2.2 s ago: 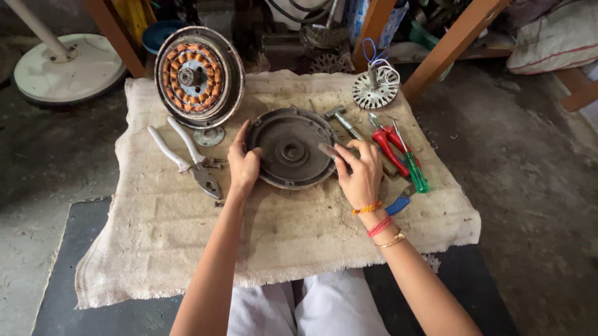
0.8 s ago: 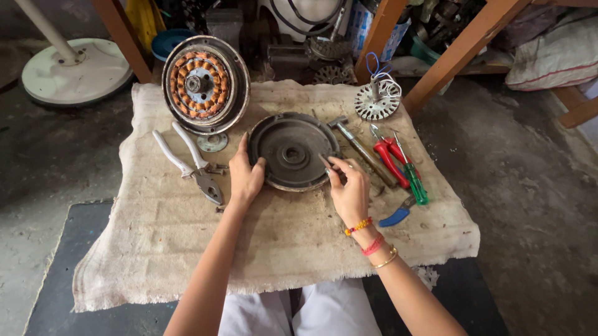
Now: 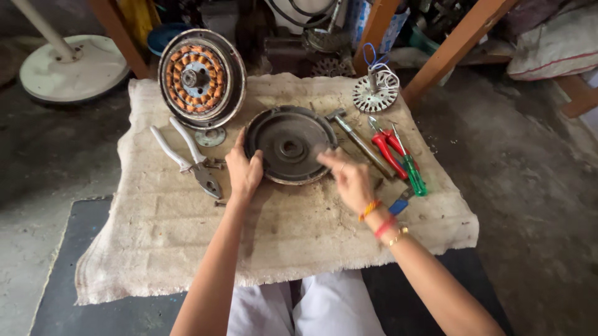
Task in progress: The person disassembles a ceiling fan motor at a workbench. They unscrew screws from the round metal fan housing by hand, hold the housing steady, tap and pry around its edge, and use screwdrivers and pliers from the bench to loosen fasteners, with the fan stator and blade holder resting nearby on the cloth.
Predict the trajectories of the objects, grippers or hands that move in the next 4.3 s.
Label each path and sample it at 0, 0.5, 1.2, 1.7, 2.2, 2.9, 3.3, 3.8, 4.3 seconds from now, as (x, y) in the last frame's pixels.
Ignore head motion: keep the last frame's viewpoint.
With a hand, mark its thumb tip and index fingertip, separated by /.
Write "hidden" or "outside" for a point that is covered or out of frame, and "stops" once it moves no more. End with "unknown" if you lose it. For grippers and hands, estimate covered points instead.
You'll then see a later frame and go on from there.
small piece of sandpaper: (321, 152) (326, 141) (304, 166) (295, 166) (303, 161) (318, 148) (310, 157) (303, 163) (306, 162)
right hand: (341, 169)/(321, 154) (338, 164)/(327, 151) (319, 173)/(306, 161) (308, 180)/(299, 153) (307, 176)/(304, 143) (315, 172)/(311, 150) (316, 189)/(303, 162) (315, 181)/(299, 167) (318, 175)/(299, 163)

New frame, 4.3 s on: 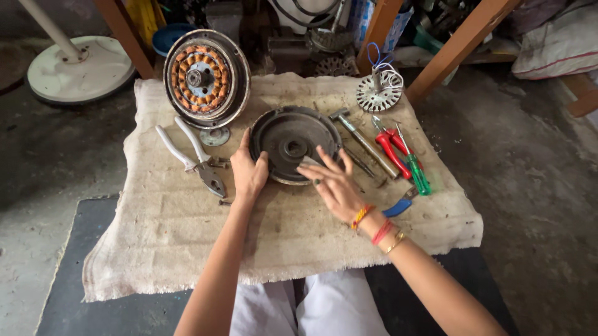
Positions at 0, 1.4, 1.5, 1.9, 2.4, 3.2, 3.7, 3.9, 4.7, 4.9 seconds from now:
small piece of sandpaper: (309, 161) (319, 155) (315, 161) (309, 167) (308, 164) (314, 159) (330, 140) (321, 148) (305, 151) (333, 129)
left hand: (263, 153)/(247, 128) (264, 155)/(248, 130) (264, 154)/(248, 129) (265, 155)/(248, 130) (265, 154)/(247, 129) (289, 169)/(247, 155) (270, 153)/(248, 121) (271, 154)/(249, 122) (272, 156)/(241, 127) (267, 154)/(249, 123)
right hand: (321, 175)/(302, 163) (320, 169)/(311, 164) (320, 172)/(312, 169) (318, 182)/(306, 167) (321, 183)/(304, 164) (325, 180)/(307, 161) (333, 165)/(322, 144) (332, 169)/(318, 149) (315, 179)/(299, 157) (333, 158)/(319, 136)

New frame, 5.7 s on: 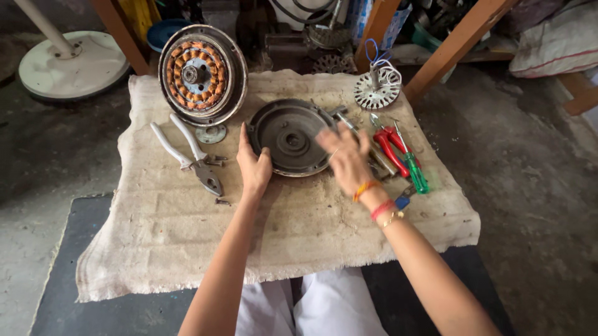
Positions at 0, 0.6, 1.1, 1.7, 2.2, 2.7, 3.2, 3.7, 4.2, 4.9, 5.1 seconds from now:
small piece of sandpaper: (324, 133) (330, 130) (311, 149) (327, 133) (308, 150) (309, 149) (329, 144) (336, 145) (328, 131) (336, 144) (332, 134)
left hand: (264, 149)/(242, 122) (264, 149)/(241, 122) (265, 151)/(243, 123) (265, 150)/(242, 123) (265, 151)/(243, 124) (266, 152)/(234, 122) (265, 157)/(232, 130) (262, 159)/(241, 139) (259, 158)/(241, 132) stops
right hand: (330, 158)/(314, 139) (329, 159)/(317, 140) (319, 168)/(305, 152) (330, 156)/(315, 141) (319, 161)/(304, 151) (319, 166)/(307, 150) (327, 160)/(332, 148) (344, 149)/(344, 144) (333, 130)/(334, 132) (341, 144)/(340, 143) (338, 134)/(336, 133)

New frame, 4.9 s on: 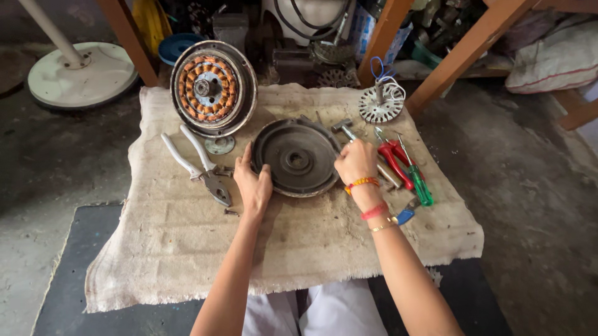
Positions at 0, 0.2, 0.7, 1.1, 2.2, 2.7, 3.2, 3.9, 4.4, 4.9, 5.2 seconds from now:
round dark metal fan housing cover: (296, 158) (295, 157) (294, 155) (292, 158) (295, 169) stops
left hand: (264, 166)/(250, 142) (266, 167)/(248, 143) (267, 160)/(248, 133) (266, 169)/(247, 141) (268, 185)/(249, 160) stops
right hand: (344, 155)/(342, 155) (340, 146)/(338, 145) (331, 146)/(332, 145) (332, 149)/(331, 150) (336, 158)/(334, 157) (338, 161)/(336, 163) (342, 174)/(339, 175) (334, 157)/(334, 157) (334, 156)/(333, 156) (334, 155)/(333, 155) (341, 170)/(340, 170)

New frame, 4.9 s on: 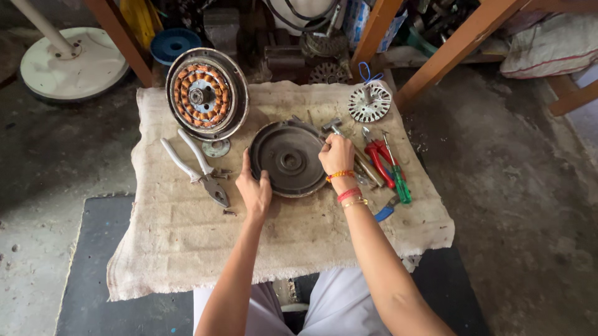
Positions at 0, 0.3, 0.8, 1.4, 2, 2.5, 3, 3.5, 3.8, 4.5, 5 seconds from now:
small piece of sandpaper: (323, 141) (324, 141) (324, 142) (325, 142) (328, 153) (331, 161) (331, 161) (331, 160) (328, 147) hidden hidden
right hand: (327, 143)/(327, 142) (334, 157)/(333, 157) (333, 153)/(332, 154) (329, 146)/(329, 146) (334, 154)/(333, 155) (336, 161)/(335, 159) (334, 162)/(335, 162) (334, 159)/(334, 158) (333, 148)/(332, 149) stops

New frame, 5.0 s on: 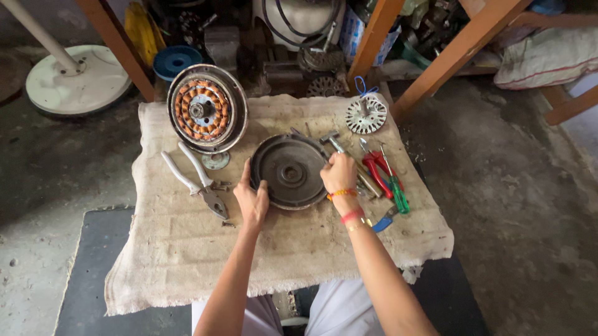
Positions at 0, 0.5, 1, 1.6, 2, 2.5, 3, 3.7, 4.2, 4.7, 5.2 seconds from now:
small piece of sandpaper: hidden hidden (327, 160) (325, 154) hidden hidden hidden (333, 171) (333, 177) (330, 174) (330, 172)
left hand: (262, 182)/(248, 158) (262, 183)/(248, 159) (262, 183)/(248, 158) (262, 185)/(248, 160) (262, 185)/(248, 160) (262, 185)/(249, 160) (259, 171)/(249, 147) (261, 181)/(248, 151) stops
right hand: (331, 164)/(331, 164) (331, 164)/(331, 164) (329, 162)/(330, 163) (329, 158)/(328, 160) (331, 162)/(329, 162) (331, 159)/(329, 160) (331, 175)/(331, 175) (332, 171)/(333, 171) (334, 176)/(333, 178) (334, 173)/(332, 175) (332, 173)/(331, 173)

